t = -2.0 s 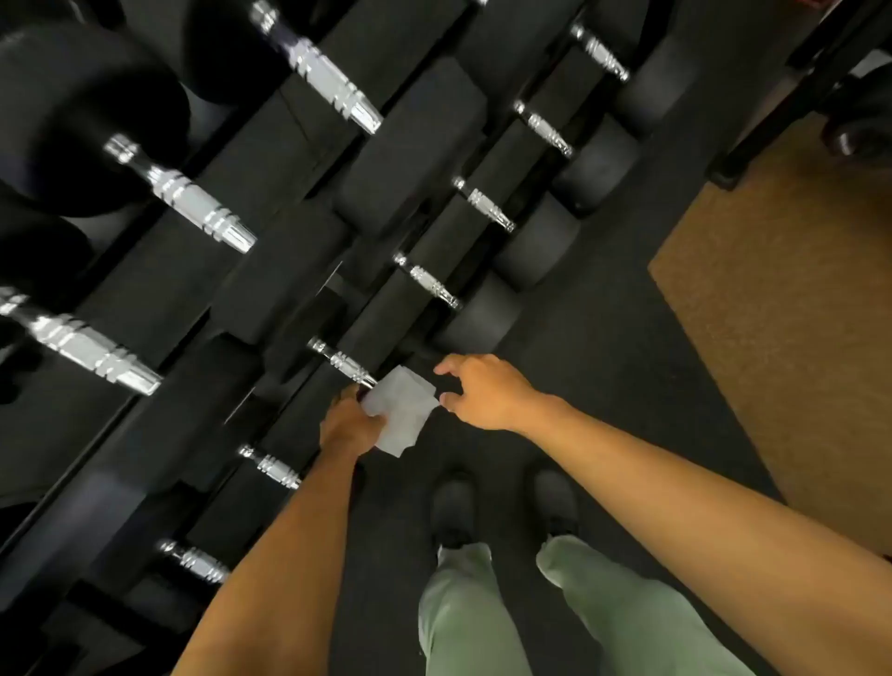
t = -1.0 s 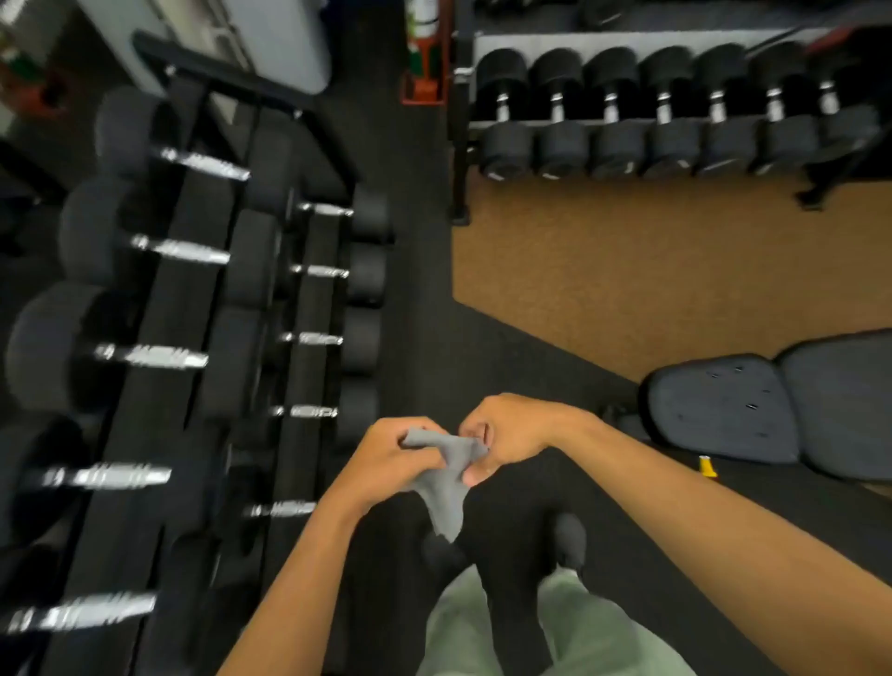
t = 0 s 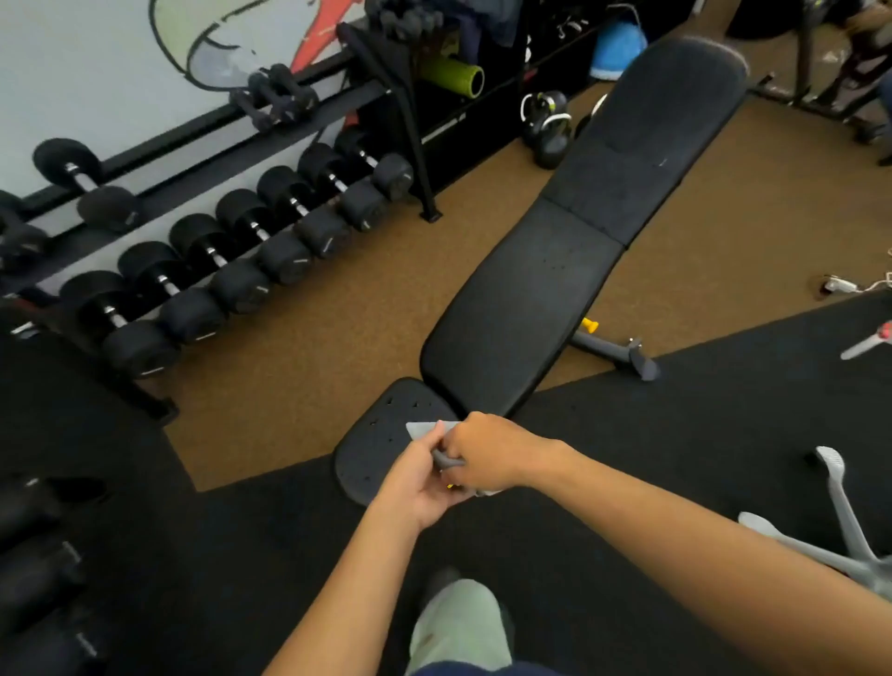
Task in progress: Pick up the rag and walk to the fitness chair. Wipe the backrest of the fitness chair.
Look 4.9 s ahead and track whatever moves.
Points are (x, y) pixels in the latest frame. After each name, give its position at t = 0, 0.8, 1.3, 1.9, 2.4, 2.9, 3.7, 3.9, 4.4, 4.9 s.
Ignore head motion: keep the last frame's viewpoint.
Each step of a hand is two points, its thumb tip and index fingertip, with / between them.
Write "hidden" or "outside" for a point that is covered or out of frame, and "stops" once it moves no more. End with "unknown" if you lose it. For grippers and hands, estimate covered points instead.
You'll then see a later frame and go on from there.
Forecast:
grey cleaning rag: (439, 446) (574, 178) (614, 116) (677, 39) (719, 87) (656, 57) (700, 45) (722, 68) (713, 119) (692, 61)
left hand: (447, 421)/(462, 429) (557, 162)/(572, 170) (618, 63)/(603, 98) (708, 20)/(700, 53) (758, 111)/(769, 94) (666, 21)/(654, 55) (748, 49)/(736, 60) (759, 79)/(761, 55) (734, 114)/(709, 98) (724, 37)/(698, 17)
right hand: (448, 470)/(472, 477) (624, 142)/(619, 153) (678, 21)/(674, 20) outside/(723, 10) (709, 28)/(693, 33) outside/(701, 21) (731, 1)/(712, 11) (721, 17)/(700, 23) (715, 30)/(699, 27) outside/(699, 15)

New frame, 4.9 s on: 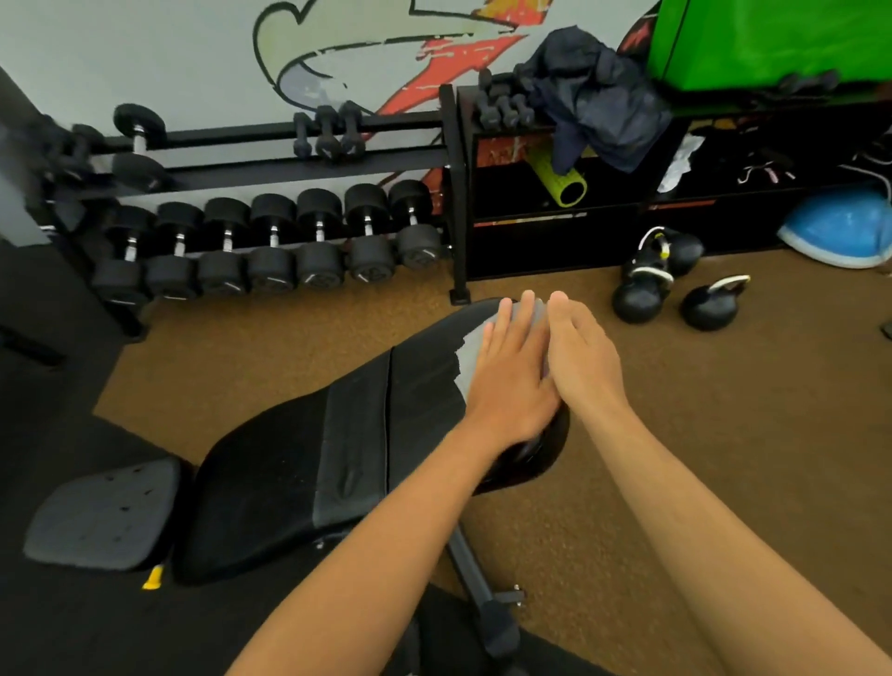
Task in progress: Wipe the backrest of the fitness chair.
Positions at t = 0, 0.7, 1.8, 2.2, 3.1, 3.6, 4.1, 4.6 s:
grey cleaning rag: (491, 360) (453, 439) (499, 370) (505, 424) (418, 442) (411, 358) (413, 429) (417, 388)
left hand: (563, 356)/(549, 300) (494, 445)/(475, 392) (560, 379)/(553, 322) (556, 433)/(552, 377) (445, 432)/(426, 390) (433, 330)/(428, 310) (440, 414)/(420, 376) (452, 366)/(425, 333)
right hand: (564, 298)/(545, 300) (524, 317)/(532, 289) (556, 308)/(550, 289) (550, 323)/(542, 305) (500, 331)/(536, 291) stops

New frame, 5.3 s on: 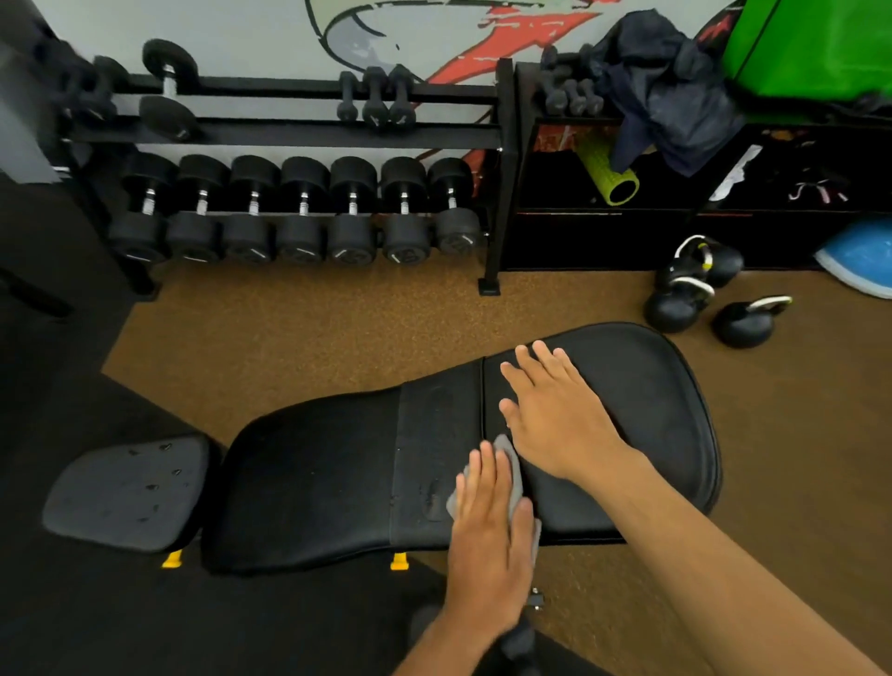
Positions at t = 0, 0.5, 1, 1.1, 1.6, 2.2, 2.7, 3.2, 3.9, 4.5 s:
grey cleaning rag: (495, 495) (464, 393) (451, 425) (449, 465) (457, 531) (420, 396) (411, 417) (403, 483) (404, 485) (513, 486)
left hand: (521, 498)/(499, 449) (496, 393)/(469, 358) (488, 422)/(467, 383) (489, 457)/(466, 414) (487, 525)/(474, 478) (439, 367)/(433, 350) (434, 411)/(419, 382) (426, 463)/(415, 428) (435, 479)/(413, 444) (518, 494)/(521, 470)
right hand: (505, 396)/(508, 355) (492, 392)/(494, 353) (484, 413)/(482, 370) (475, 423)/(472, 384) (482, 438)/(472, 394) (458, 404)/(455, 366) (454, 419)/(455, 378) (450, 413)/(447, 371) (486, 434)/(450, 413) (466, 408)/(460, 421)

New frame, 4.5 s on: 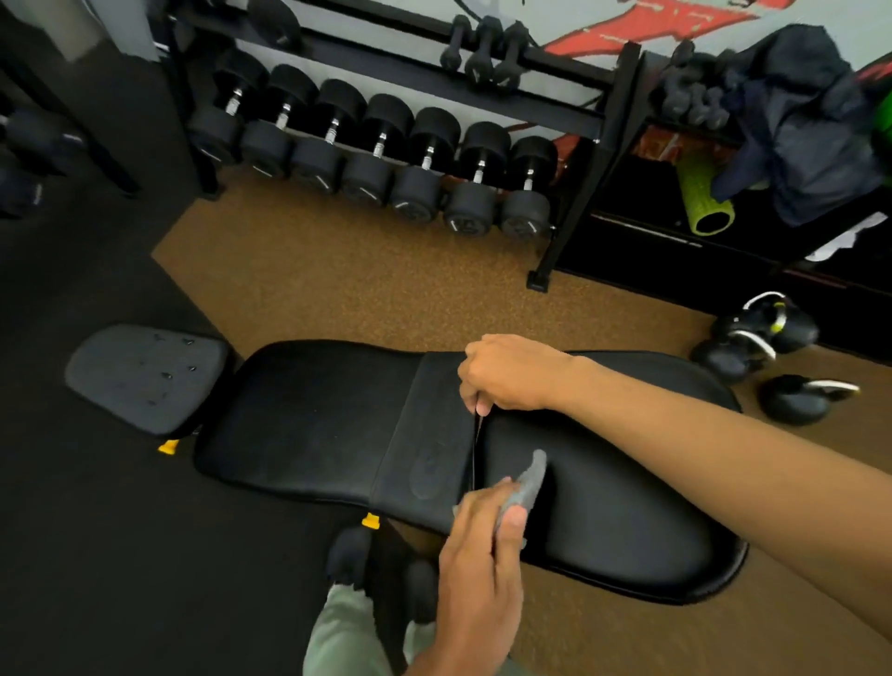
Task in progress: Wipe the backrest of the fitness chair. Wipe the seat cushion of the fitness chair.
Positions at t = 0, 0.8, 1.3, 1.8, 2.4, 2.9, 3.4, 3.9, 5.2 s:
grey cleaning rag: (516, 495) (478, 463) (480, 464) (498, 505) (431, 474) (410, 424) (370, 477) (321, 398) (297, 375)
left hand: (518, 505)/(527, 481) (541, 414)/(505, 374) (552, 431)/(487, 401) (522, 543)/(514, 479) (459, 486)/(466, 464) (457, 397)/(448, 368) (341, 449)/(380, 456) (281, 395)/(307, 404) (303, 332)/(322, 297)
right hand: (487, 398)/(477, 409) (468, 393)/(463, 400) (467, 402)/(462, 401) (481, 410)/(473, 410) (495, 416)/(479, 409) (457, 362)/(429, 354) (413, 452)/(345, 446) (333, 376)/(328, 375) (316, 346)/(310, 334)

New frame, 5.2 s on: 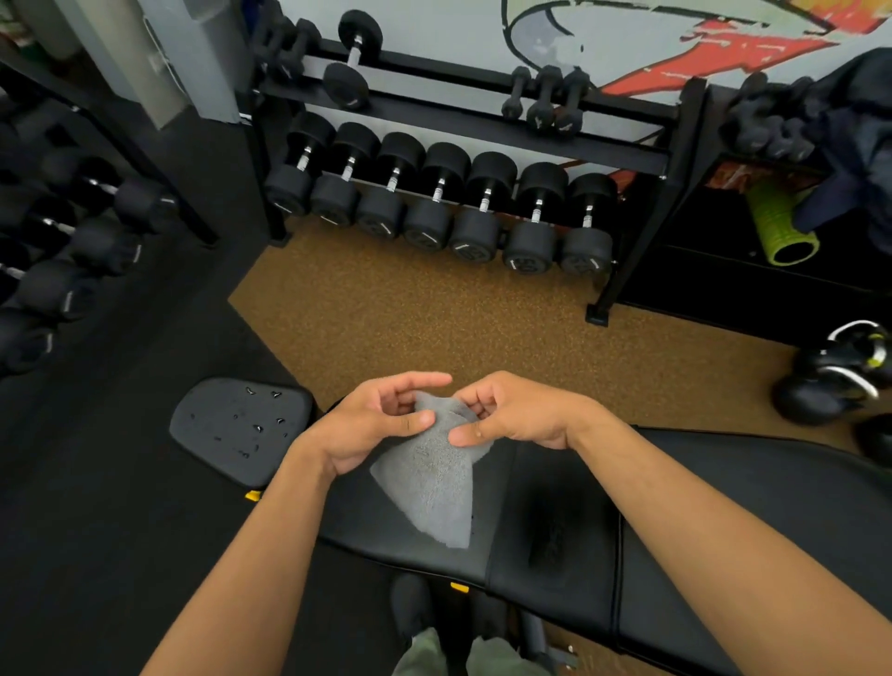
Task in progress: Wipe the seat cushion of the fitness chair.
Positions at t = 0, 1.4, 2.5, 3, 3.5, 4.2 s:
grey cleaning rag: (432, 467) (436, 423) (413, 492) (462, 575) (482, 574) (477, 547)
left hand: (437, 423)/(446, 383) (391, 432)/(407, 427) (406, 472)/(414, 472) (498, 565)/(485, 546) (499, 561)/(482, 572) (475, 586)/(502, 550)
right hand: (453, 439)/(440, 422) (466, 412)/(444, 406) (509, 519)/(485, 504) (510, 516)/(496, 513) (509, 537)/(492, 528) (539, 537)/(526, 547)

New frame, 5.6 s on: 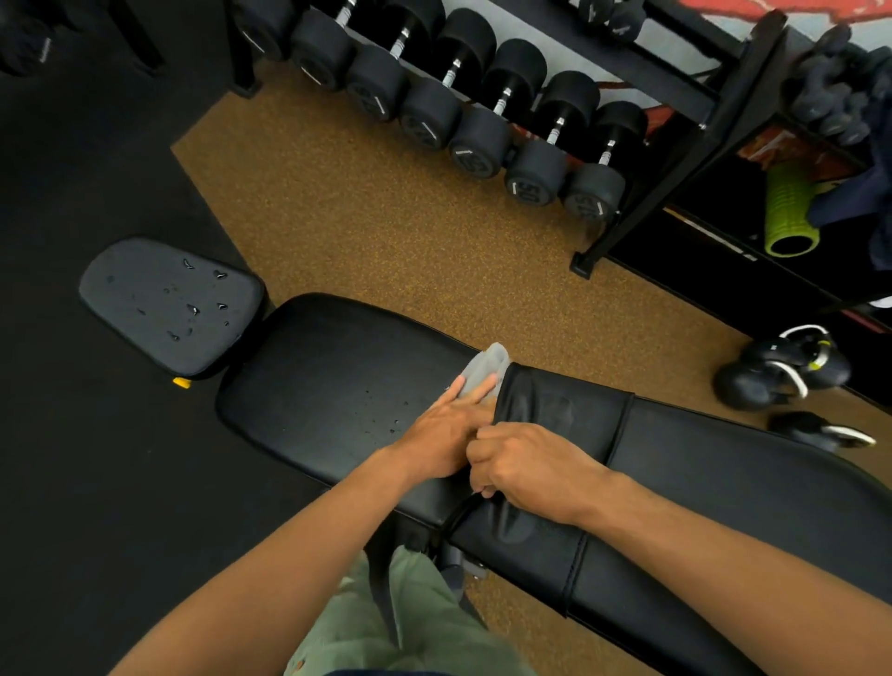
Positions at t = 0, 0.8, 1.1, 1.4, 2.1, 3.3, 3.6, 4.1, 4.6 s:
grey cleaning rag: (482, 374) (452, 434) (484, 366) (468, 391) (472, 520) (481, 427) (455, 366) (400, 325) (435, 339)
left hand: (475, 431)/(489, 436) (420, 480)/(454, 495) (464, 417)/(483, 423) (443, 438)/(480, 441) (496, 573)/(513, 522) (512, 411)/(496, 380) (492, 357)/(495, 333) (420, 312)/(420, 334) (482, 332)/(476, 354)
right hand: (487, 475)/(485, 482) (483, 468)/(459, 475) (493, 451)/(476, 457) (502, 447)/(485, 445) (501, 403)/(494, 402) (504, 344)/(521, 364) (496, 324)/(513, 347) (478, 333)/(487, 351) (494, 317)/(499, 327)

